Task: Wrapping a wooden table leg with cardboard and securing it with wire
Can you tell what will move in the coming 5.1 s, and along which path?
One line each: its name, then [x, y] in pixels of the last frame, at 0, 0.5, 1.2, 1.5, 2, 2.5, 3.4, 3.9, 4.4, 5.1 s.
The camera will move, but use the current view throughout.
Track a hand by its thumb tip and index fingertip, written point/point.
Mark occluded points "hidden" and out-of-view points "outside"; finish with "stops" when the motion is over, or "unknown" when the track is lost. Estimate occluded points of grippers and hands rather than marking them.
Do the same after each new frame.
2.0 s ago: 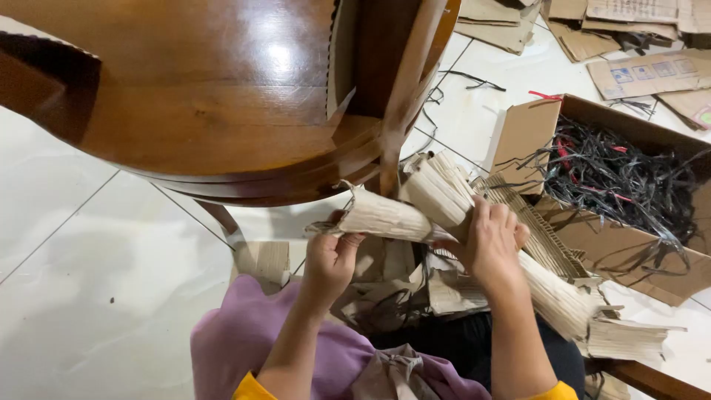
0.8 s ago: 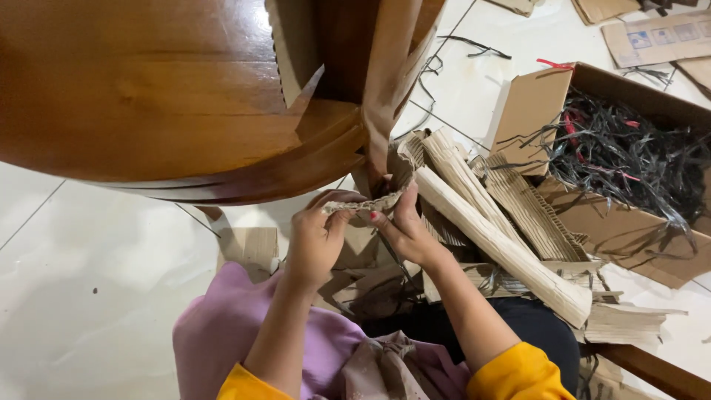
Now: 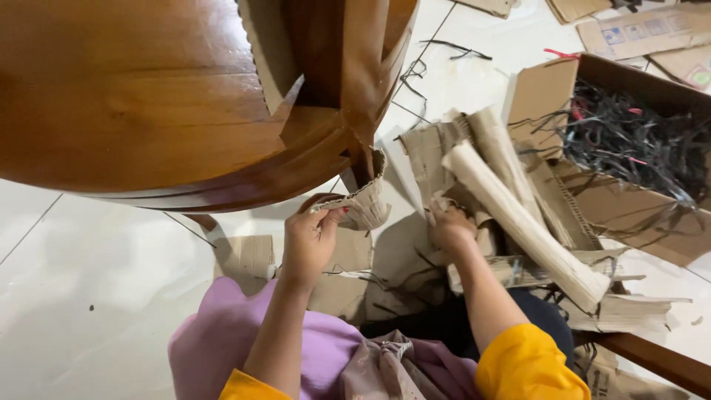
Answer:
short corrugated cardboard sleeve: [364, 202] [359, 188] [346, 183] stops
wide black plastic tie: hidden hidden hidden hidden [431, 259] [425, 259] [391, 225] [359, 240] [434, 176] [368, 166]
left hand: [348, 205]/[345, 208] [350, 202]/[342, 205] [358, 237]/[348, 228] [364, 244]/[362, 232] [361, 257]/[362, 243] [371, 260]/[371, 247] [390, 244]/[395, 249] [333, 225]/[346, 225] [325, 226]/[323, 209] [331, 176]/[340, 169]
right hand: [426, 217]/[433, 201] [372, 219]/[378, 196] [399, 238]/[398, 206] [427, 237]/[428, 211] [430, 245]/[430, 236] [406, 250]/[411, 232] [399, 208]/[396, 201] [395, 239]/[394, 238] [442, 179]/[442, 181] [344, 160]/[344, 170]

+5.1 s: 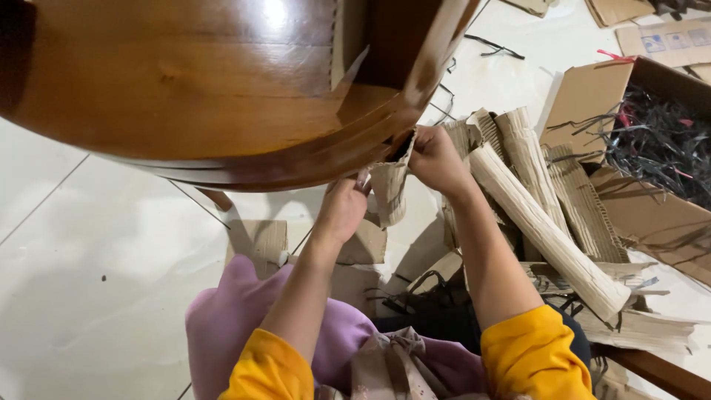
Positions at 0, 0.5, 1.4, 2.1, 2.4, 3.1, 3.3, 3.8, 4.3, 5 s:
wide black plastic tie: [407, 159] [404, 178] [428, 171] [404, 194] [399, 204] [400, 202] [397, 198] [392, 191] [399, 179] [388, 168]
left hand: [360, 168]/[369, 162] [344, 187]/[348, 179] [399, 175]/[411, 156] [412, 188]/[419, 176] [409, 202]/[416, 198] [401, 202]/[401, 198] [392, 191]/[400, 186] [385, 173]/[395, 171] [374, 171]/[387, 177] [333, 178]/[324, 164]
right hand: [387, 150]/[390, 160] [418, 162]/[417, 162] [429, 189]/[432, 182] [423, 187]/[421, 179] [406, 177]/[412, 174] [415, 196]/[424, 170] [407, 207]/[416, 161] [404, 201]/[411, 173] [417, 185]/[417, 179] [427, 168]/[415, 175]

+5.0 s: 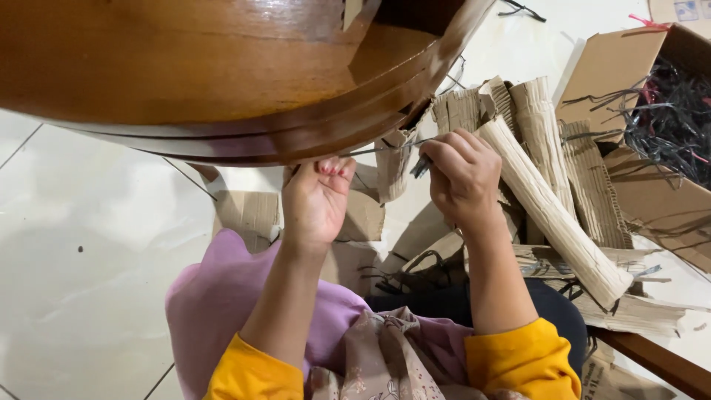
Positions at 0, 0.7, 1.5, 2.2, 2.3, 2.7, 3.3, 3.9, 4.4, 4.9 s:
wide black plastic tie: [391, 148] [407, 150] [414, 163] [403, 164] [403, 164] [398, 156] [403, 157] [402, 150] [414, 155] [414, 155]
left hand: [327, 156]/[318, 139] [396, 157]/[395, 151] [407, 167]/[400, 150] [401, 170]/[404, 160] [392, 168]/[392, 162] [400, 170]/[400, 164] [394, 165]/[395, 149] [367, 142]/[356, 133] [378, 188]/[348, 146] [427, 273]/[425, 248]
right hand: [436, 150]/[421, 157] [428, 154]/[428, 151] [410, 186]/[420, 189] [392, 168]/[405, 161] [399, 165]/[410, 163] [393, 173]/[403, 161] [414, 162]/[433, 152] [442, 143]/[434, 146] [475, 173]/[491, 140] [464, 255]/[466, 249]

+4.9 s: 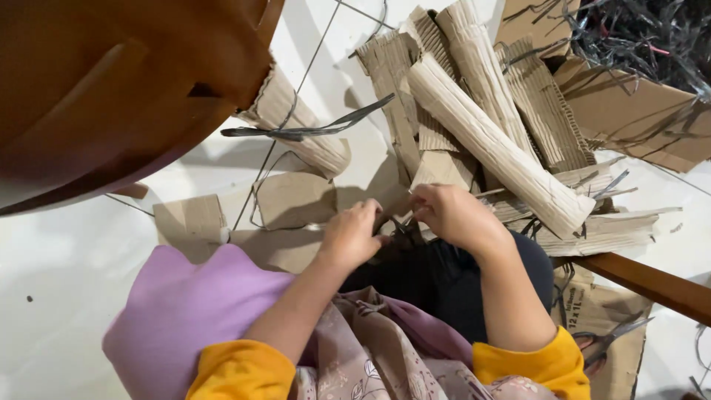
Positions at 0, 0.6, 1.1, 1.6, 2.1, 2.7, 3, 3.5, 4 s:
short black plastic tie: [398, 222] [367, 204] [379, 137] [340, 122] [341, 166] [342, 165] [330, 179] [321, 159] [329, 154]
left hand: [384, 240]/[378, 215] [354, 197]/[354, 195] [275, 184]/[273, 167] [280, 150]/[286, 151] [282, 148]/[283, 143] [327, 171]/[317, 165] [324, 162]/[309, 155] [310, 168]/[311, 153] [316, 171]/[312, 163]
right hand: [413, 216]/[416, 208] [371, 211]/[365, 210] [375, 130]/[376, 129] [331, 116]/[321, 121] [325, 116]/[327, 126] [341, 166]/[343, 169] [322, 190]/[332, 186] [321, 164]/[327, 161] [322, 171]/[322, 159]

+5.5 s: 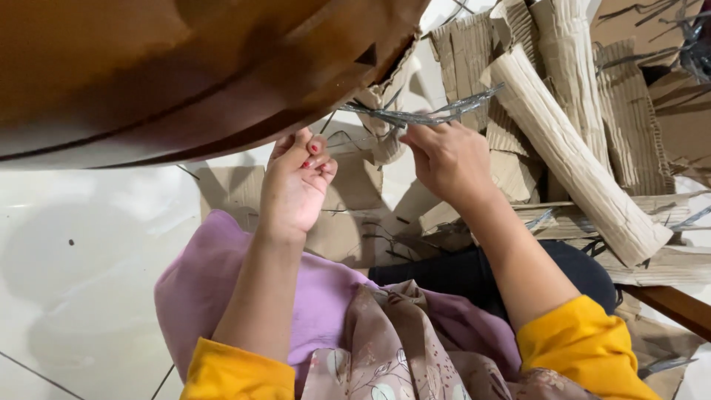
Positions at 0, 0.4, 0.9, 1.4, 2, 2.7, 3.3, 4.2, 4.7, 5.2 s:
short black plastic tie: [383, 136] [387, 133] [397, 144] [396, 148] [384, 145] [385, 140] [384, 138] [396, 143] [381, 149] [381, 136]
left hand: [307, 129]/[303, 137] [376, 146]/[369, 142] [390, 148]/[381, 138] [392, 151]/[385, 141] [386, 159]/[383, 140] [385, 149]/[378, 141] [379, 144]/[373, 138] [382, 154]/[390, 137] [369, 160]/[367, 156] [347, 140]/[344, 141]
right hand: [409, 139]/[415, 147] [412, 140]/[421, 147] [403, 191]/[402, 195] [363, 219]/[370, 202] [383, 156]/[390, 148] [390, 145]/[389, 146] [392, 147]/[389, 153] [390, 150]/[412, 147] [387, 151]/[391, 141] [405, 130]/[412, 132]

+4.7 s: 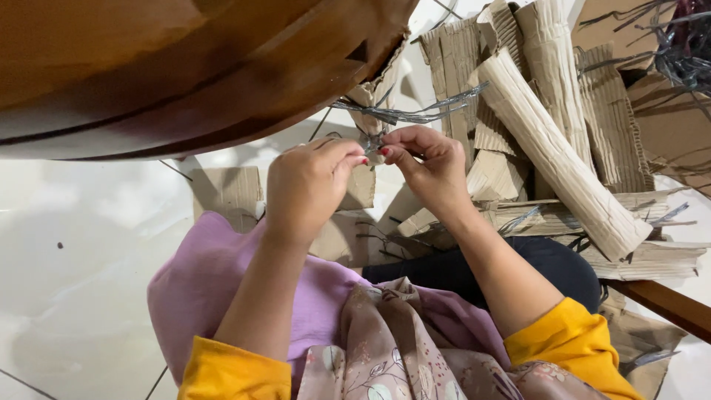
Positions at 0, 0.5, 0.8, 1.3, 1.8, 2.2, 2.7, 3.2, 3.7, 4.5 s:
thin gray-black plastic tie: hidden hidden hidden hidden [395, 206] [385, 168] [384, 162] [376, 158] [473, 103] [345, 154]
left hand: [362, 158]/[360, 154] [341, 139]/[337, 139] [389, 209]/[386, 194] [439, 231]/[436, 233] [370, 207]/[371, 211] [312, 182]/[314, 181] [336, 186]/[340, 183] [312, 175]/[318, 172] [322, 164]/[319, 141] [348, 153]/[345, 145]
right hand: [380, 150]/[383, 140] [397, 129]/[404, 131] [502, 158]/[507, 135] [506, 203]/[503, 196] [423, 208]/[409, 187] [426, 166]/[422, 166] [412, 173]/[423, 132] [402, 181]/[401, 174] [470, 98]/[467, 97] [393, 121]/[388, 117]

